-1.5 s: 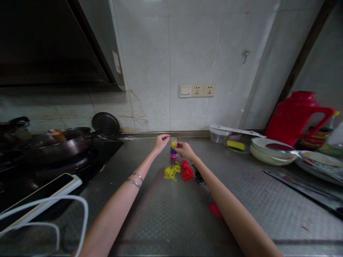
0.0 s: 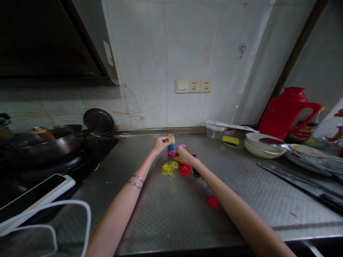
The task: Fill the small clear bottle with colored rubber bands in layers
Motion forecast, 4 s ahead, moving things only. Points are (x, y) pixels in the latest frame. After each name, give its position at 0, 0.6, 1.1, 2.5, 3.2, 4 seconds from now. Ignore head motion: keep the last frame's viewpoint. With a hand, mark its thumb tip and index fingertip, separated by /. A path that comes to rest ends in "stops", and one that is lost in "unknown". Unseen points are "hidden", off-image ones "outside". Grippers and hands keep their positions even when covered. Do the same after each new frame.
bunch of yellow rubber bands: hidden hidden (173, 165) (171, 162) (173, 137) (170, 132)
right hand: (177, 159)/(174, 161) (178, 161)/(173, 161) (176, 167)/(172, 163) (174, 160)/(171, 161) (177, 138)/(175, 137) (173, 134)/(168, 135)

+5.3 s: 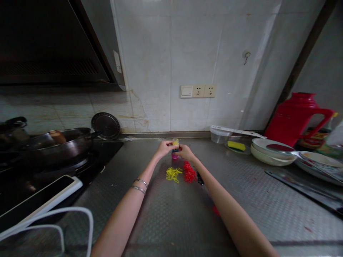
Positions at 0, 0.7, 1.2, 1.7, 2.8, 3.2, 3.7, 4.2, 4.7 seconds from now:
bunch of yellow rubber bands: hidden hidden hidden (170, 169) (177, 135) (175, 140) stops
left hand: (177, 146)/(177, 144) (175, 148)/(174, 146) (168, 177)/(169, 170) (171, 170)/(170, 170) (176, 136)/(175, 135) (176, 137)/(177, 138) (177, 142)/(176, 140) (179, 146)/(178, 144) (179, 146)/(178, 144)
right hand: (175, 153)/(175, 150) (174, 153)/(176, 150) (174, 153)/(176, 151) (174, 153)/(176, 151) (175, 153)/(176, 150) (175, 153)/(176, 151) (175, 153)/(176, 150) (178, 153)/(177, 147) (183, 142)/(179, 137)

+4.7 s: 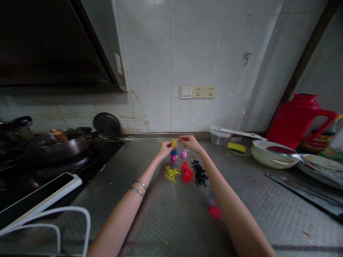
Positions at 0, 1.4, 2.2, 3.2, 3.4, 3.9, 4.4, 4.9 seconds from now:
bunch of yellow rubber bands: hidden hidden (171, 170) (167, 169) (167, 168) (171, 165) (176, 137) (174, 140)
right hand: (182, 143)/(177, 138) (179, 173)/(174, 170) (176, 175)/(172, 172) (172, 168)/(167, 168) (171, 168)/(168, 168) (173, 164)/(170, 163) (179, 135)/(176, 134) (174, 138)/(172, 136)

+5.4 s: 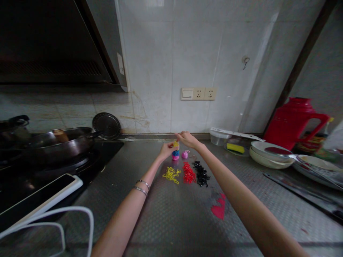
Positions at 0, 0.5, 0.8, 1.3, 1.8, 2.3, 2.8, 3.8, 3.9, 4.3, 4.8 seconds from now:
bunch of yellow rubber bands: hidden hidden hidden hidden hidden (171, 172) (169, 172) (171, 165) (174, 160) (178, 138) (176, 142)
right hand: (176, 136)/(178, 141) (171, 137)/(177, 145) (178, 141)/(178, 143) (180, 173)/(174, 171) (178, 170)/(173, 169) (169, 179)/(169, 173) (171, 173)/(169, 173) (172, 163)/(170, 163) (173, 158)/(171, 158) (177, 134)/(177, 134) (176, 138)/(175, 139)

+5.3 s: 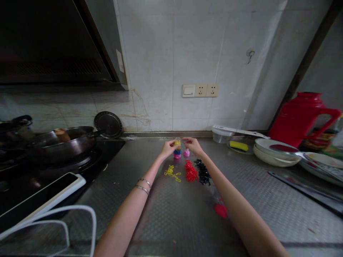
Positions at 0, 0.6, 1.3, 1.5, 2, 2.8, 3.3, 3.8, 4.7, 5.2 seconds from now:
bunch of yellow rubber bands: hidden hidden hidden (171, 169) (171, 169) (179, 140) (178, 143) hidden hidden hidden
left hand: (180, 146)/(180, 143) (180, 146)/(181, 143) (170, 158)/(170, 159) (172, 169)/(173, 168) (172, 168)/(172, 169) (179, 137)/(178, 138) (179, 137)/(179, 137) (178, 147)/(172, 140) (180, 147)/(179, 143) (180, 147)/(179, 143)
right hand: (186, 145)/(181, 140) (177, 151)/(179, 147) (176, 151)/(179, 148) (177, 151)/(179, 148) (177, 151)/(179, 148) (177, 151)/(179, 148) (177, 151)/(179, 148) (177, 152)/(179, 148) (183, 172)/(179, 168) (180, 184)/(173, 170)

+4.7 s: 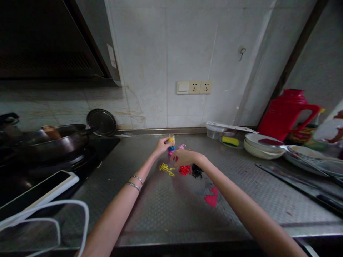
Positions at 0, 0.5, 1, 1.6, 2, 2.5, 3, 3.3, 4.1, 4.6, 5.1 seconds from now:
bunch of yellow rubber bands: (171, 172) (170, 171) (168, 167) (175, 140) (173, 131) (171, 136) (171, 137) hidden hidden hidden hidden
bunch of yellow rubber bands: (163, 168) (163, 168) (163, 168) (163, 168) (163, 168) (163, 168) (163, 168) (163, 168) (163, 168) (163, 166) (169, 152)
right hand: (176, 167)/(172, 164) (173, 178)/(167, 165) (173, 172)/(166, 167) (176, 147)/(173, 142) (174, 132)/(173, 129) (173, 135)/(172, 133) (173, 140)/(171, 140) (165, 167)/(168, 165) (166, 168)/(162, 168) (165, 165)/(161, 165) (171, 153)/(168, 151)

